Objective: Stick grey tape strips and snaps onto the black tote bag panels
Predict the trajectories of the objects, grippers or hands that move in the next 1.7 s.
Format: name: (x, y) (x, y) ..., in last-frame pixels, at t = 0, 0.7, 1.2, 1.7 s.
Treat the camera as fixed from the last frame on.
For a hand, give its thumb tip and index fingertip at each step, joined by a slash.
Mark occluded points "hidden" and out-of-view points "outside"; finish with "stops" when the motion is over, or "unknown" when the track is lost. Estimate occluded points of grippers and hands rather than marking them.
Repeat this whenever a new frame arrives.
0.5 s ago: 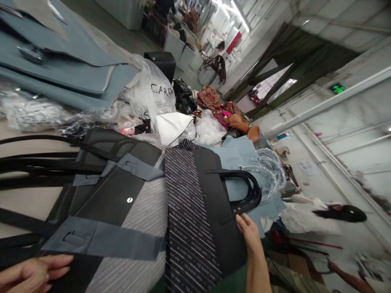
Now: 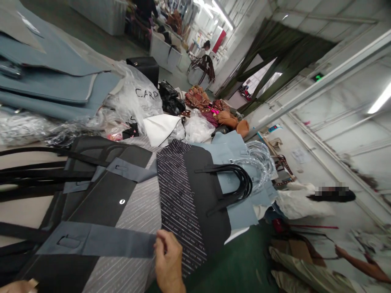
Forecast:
right hand: (163, 241)/(157, 233) outside outside (91, 253)/(89, 256)

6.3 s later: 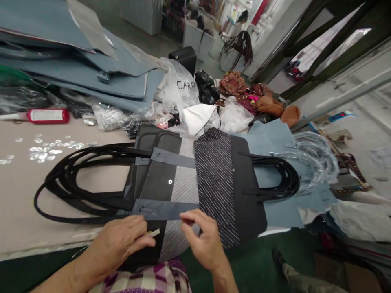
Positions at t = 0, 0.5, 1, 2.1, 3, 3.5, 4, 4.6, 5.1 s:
black tote bag panel with striped lining: (171, 191) (171, 191) (171, 191) (171, 191) (150, 181) (237, 190) (233, 191) stops
small beige tape strip: (154, 233) hidden hidden (124, 233) hidden hidden (161, 237) (146, 229) hidden

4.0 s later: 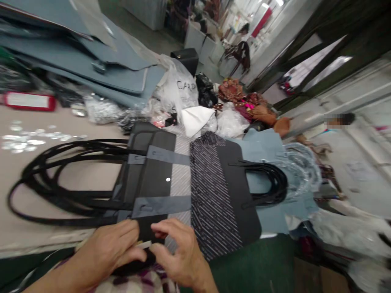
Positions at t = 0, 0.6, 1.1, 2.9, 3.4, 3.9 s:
black tote bag panel with striped lining: (166, 187) (166, 187) (166, 187) (227, 195) (213, 193) (213, 193)
small beige tape strip: (144, 245) (129, 236) hidden hidden (127, 248) (130, 234)
left hand: (142, 259)/(130, 254) (130, 235)/(125, 241) (122, 229)/(117, 241) unknown
right hand: (151, 248)/(145, 231) (137, 235)/(130, 243) (167, 179)/(167, 180) (259, 203)/(261, 205) (138, 249)/(130, 244) (133, 238)/(129, 236)

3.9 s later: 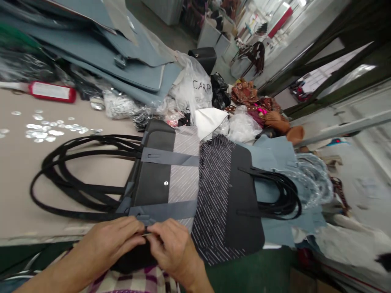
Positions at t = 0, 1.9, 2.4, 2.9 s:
black tote bag panel with striped lining: (166, 187) (137, 191) (231, 202) (234, 201)
small beige tape strip: (145, 234) hidden hidden (155, 254)
right hand: (148, 239)/(144, 236) (167, 209)/(161, 203) (284, 213)/(279, 212) (183, 247)/(176, 236)

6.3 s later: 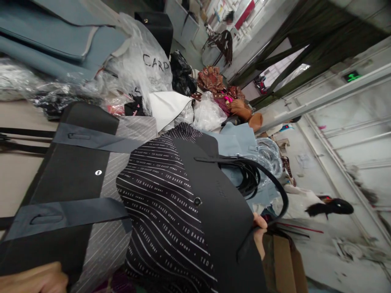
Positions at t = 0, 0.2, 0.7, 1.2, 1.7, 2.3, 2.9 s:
black tote bag panel with striped lining: hidden (192, 211) (205, 203) (181, 187) stops
small beige tape strip: hidden hidden hidden (53, 283) outside hidden hidden

